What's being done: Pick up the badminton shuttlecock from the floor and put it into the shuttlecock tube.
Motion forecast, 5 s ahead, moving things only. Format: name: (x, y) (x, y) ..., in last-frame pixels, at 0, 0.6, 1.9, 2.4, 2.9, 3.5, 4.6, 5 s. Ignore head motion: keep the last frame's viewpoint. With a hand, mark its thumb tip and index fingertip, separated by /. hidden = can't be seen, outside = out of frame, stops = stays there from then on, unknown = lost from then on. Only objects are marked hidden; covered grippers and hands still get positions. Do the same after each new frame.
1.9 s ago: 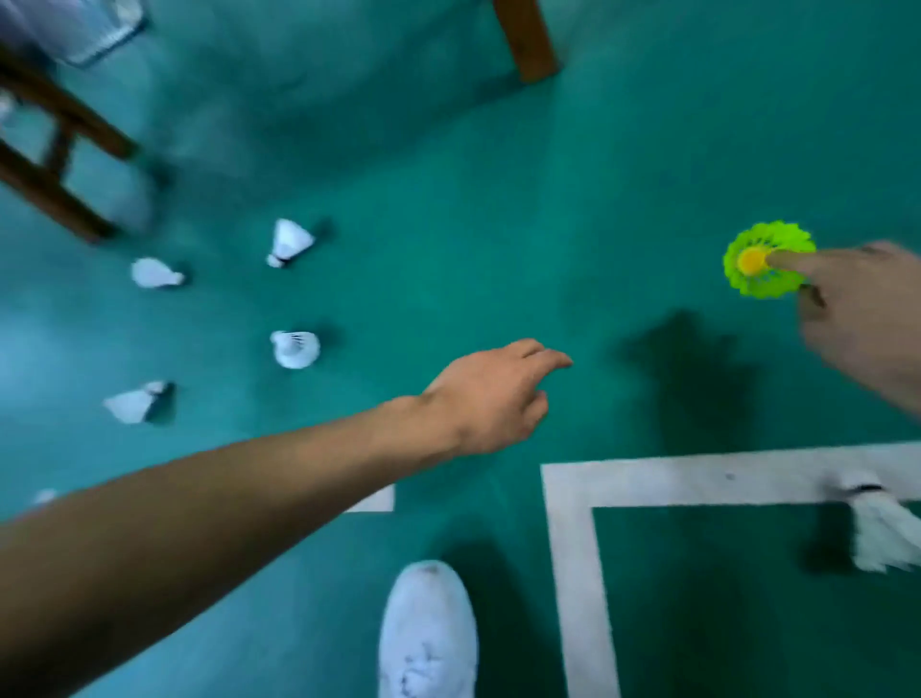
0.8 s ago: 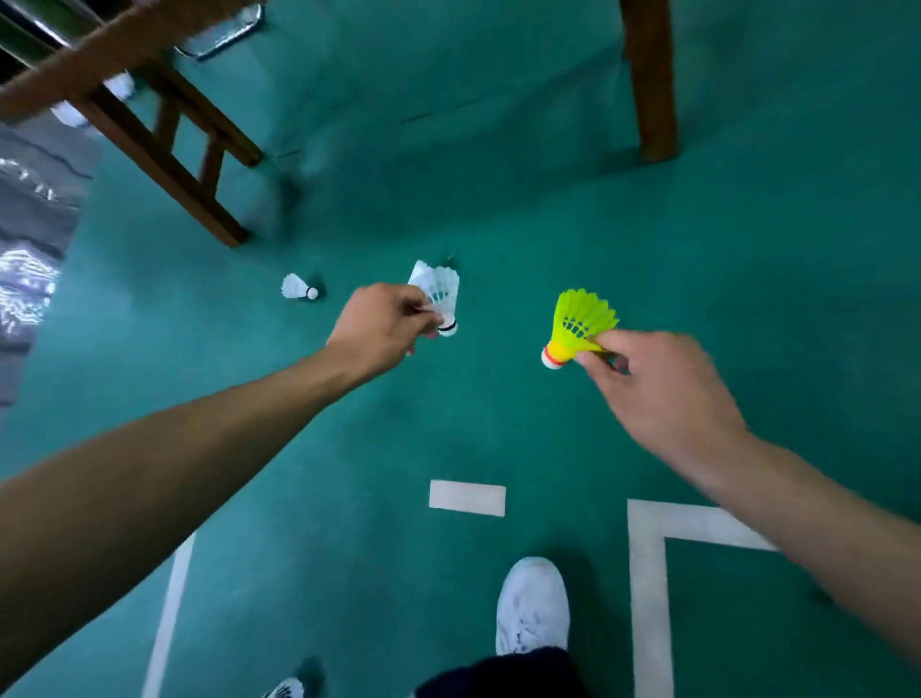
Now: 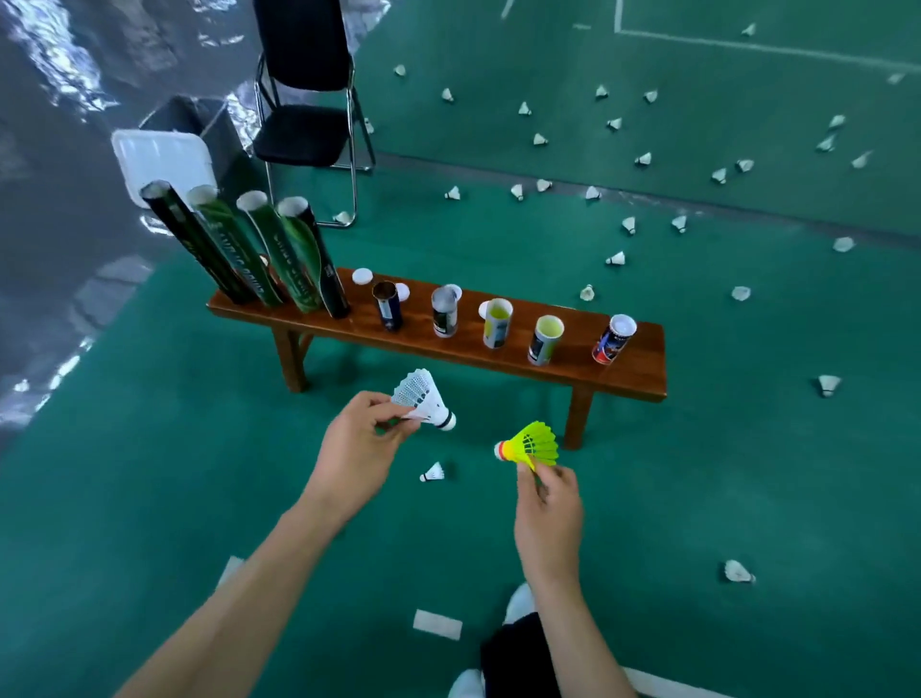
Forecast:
yellow shuttlecock: (528, 446) (499, 318) (497, 309) stops
white shuttlecock: (424, 400) (384, 298) (442, 307) (442, 307) hidden hidden hidden hidden
white shuttlecock: (433, 472) (433, 472) (433, 472) (433, 472) (433, 472) (433, 472) (417, 481) (371, 490)
white shuttlecock: (321, 529) (321, 529) (321, 529) (321, 529) (321, 529) (321, 529) (326, 545) (313, 552)
left hand: (418, 423)/(420, 418) (379, 293)/(380, 304) (433, 291)/(444, 287) (376, 311)/(390, 306) (250, 514)/(264, 498) (299, 549)/(307, 539) (323, 545)/(320, 548) (312, 557)/(311, 559)
right hand: (522, 467)/(508, 471) (501, 313)/(497, 314) (507, 316)/(500, 309) (469, 312)/(461, 314) (394, 429)/(384, 432) (399, 481)/(397, 479) (418, 484)/(417, 483) (377, 492)/(375, 478)

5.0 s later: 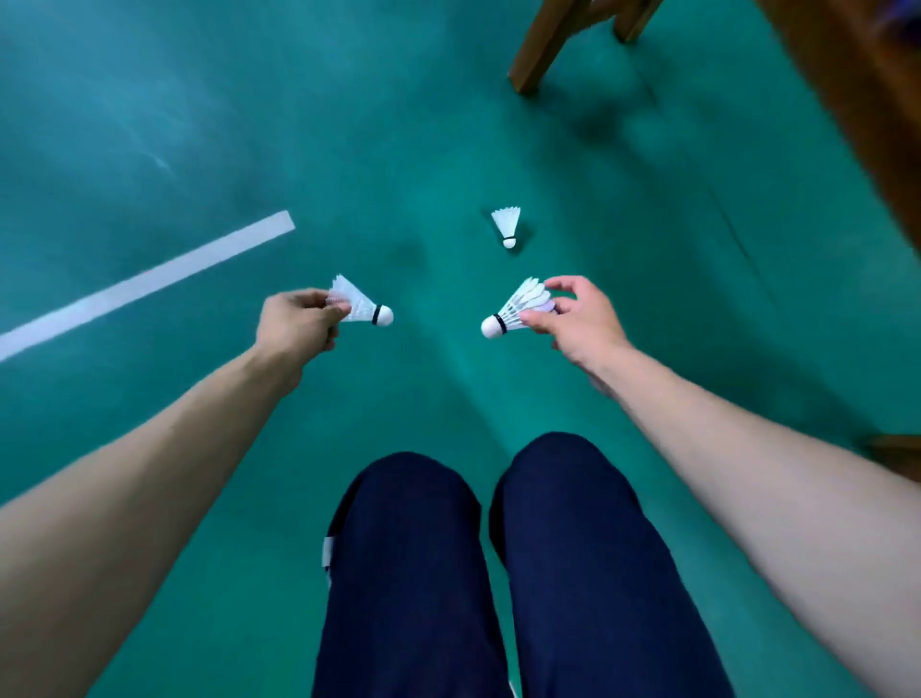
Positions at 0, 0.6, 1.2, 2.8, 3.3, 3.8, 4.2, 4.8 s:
white shuttlecock: (358, 304) hidden hidden outside outside stops

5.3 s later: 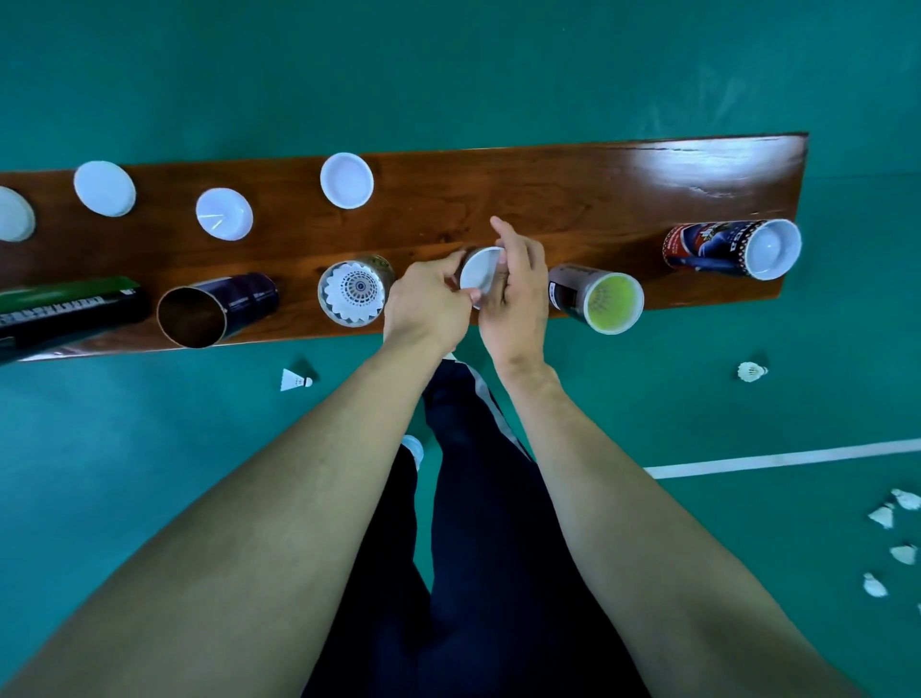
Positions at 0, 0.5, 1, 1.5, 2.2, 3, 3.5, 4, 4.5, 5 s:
white tube lid: (347, 180) (347, 180) (347, 180) (310, 134) (341, 297) (331, 301) (335, 308) stops
left hand: (475, 285)/(469, 245) (462, 265)/(447, 237) (199, 230)/(192, 214) (202, 282)/(208, 273) (297, 304)/(313, 290) (294, 342)/(309, 344) (275, 520)/(294, 525) outside (431, 684)/(424, 673) (402, 617)/(388, 616)
right hand: (483, 278)/(496, 225) (508, 237)/(512, 194) (319, 206)/(305, 140) (329, 113)/(307, 119) (334, 280)/(336, 250) (311, 270)/(307, 231) (173, 584)/(185, 535) outside outside (392, 578)/(389, 585)

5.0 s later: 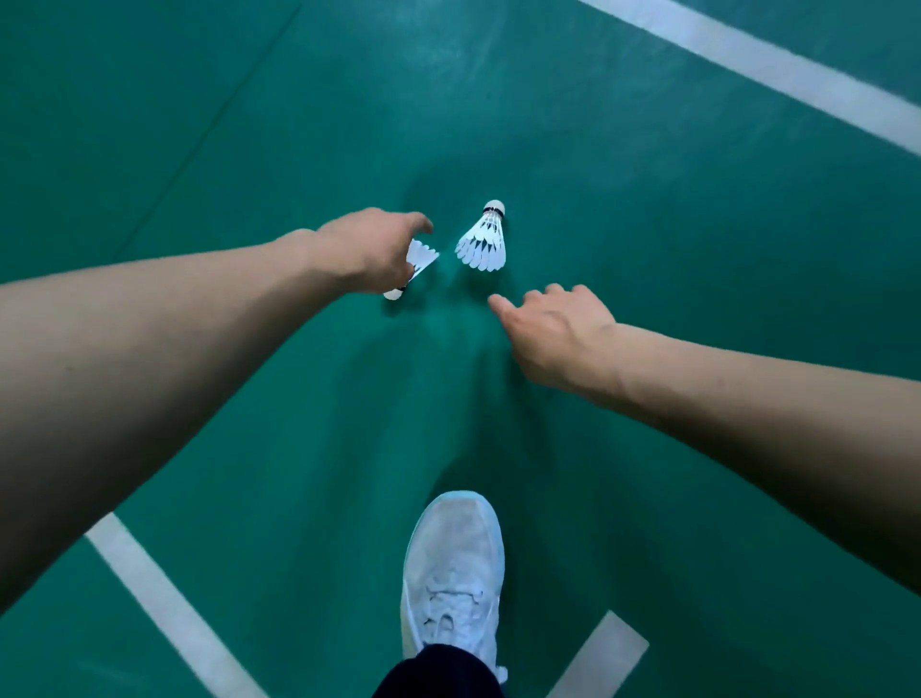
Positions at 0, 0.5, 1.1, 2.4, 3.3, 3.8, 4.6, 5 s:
white shuttlecock: (484, 239) (517, 228) hidden hidden hidden hidden hidden hidden
left hand: (402, 264)/(424, 230) (372, 267)/(371, 266) unknown
right hand: (532, 336)/(507, 306) (559, 255)/(547, 266) unknown

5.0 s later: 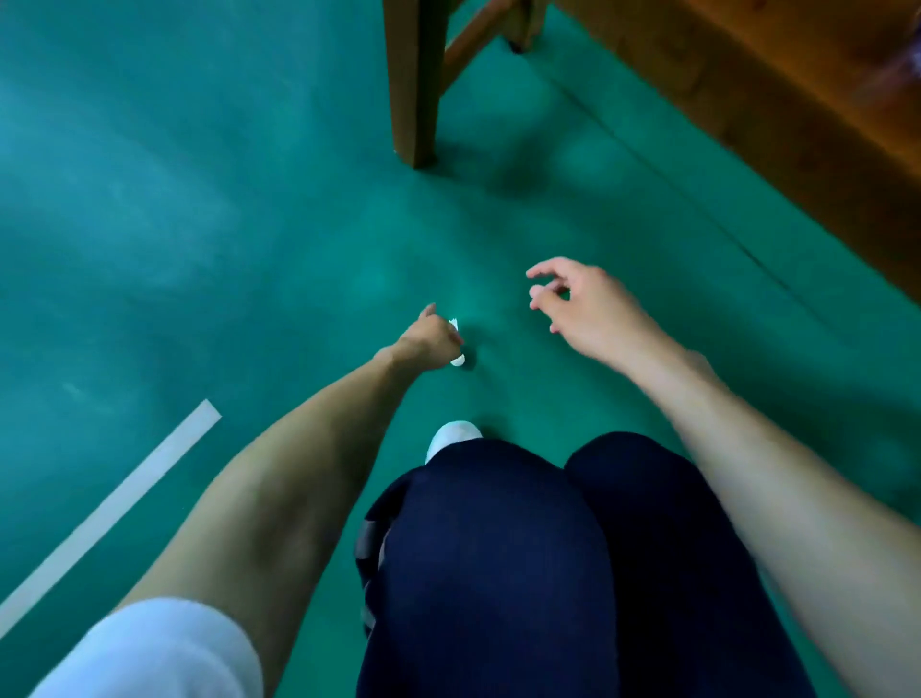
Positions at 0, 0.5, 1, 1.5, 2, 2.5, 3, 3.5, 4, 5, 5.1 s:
white shuttlecock: (455, 343) (506, 252) hidden hidden hidden hidden hidden hidden hidden hidden hidden
left hand: (451, 350)/(455, 351) (470, 271)/(477, 239) unknown
right hand: (535, 289)/(525, 279) (869, 165)/(787, 100) unknown

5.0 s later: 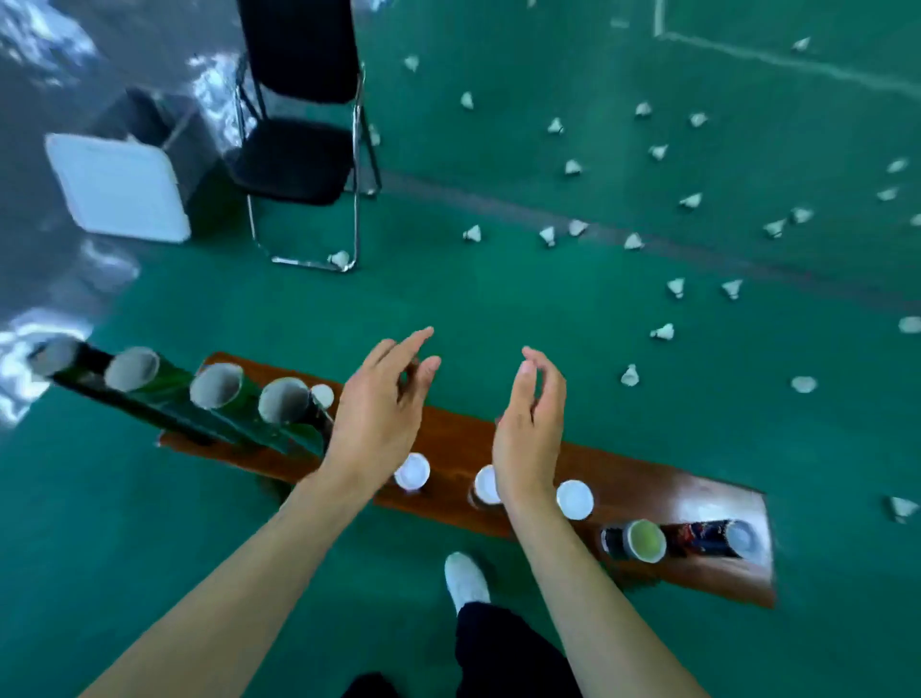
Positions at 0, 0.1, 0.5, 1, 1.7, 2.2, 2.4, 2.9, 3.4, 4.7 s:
white feather shuttlecock: (804, 384) (804, 384) (804, 384) (804, 384) (804, 384) (804, 384) (804, 384) (804, 384) (804, 384) (801, 361)
left hand: (433, 359)/(429, 330) (472, 331)/(480, 305) unknown
right hand: (530, 364)/(520, 350) (602, 353)/(573, 333) unknown

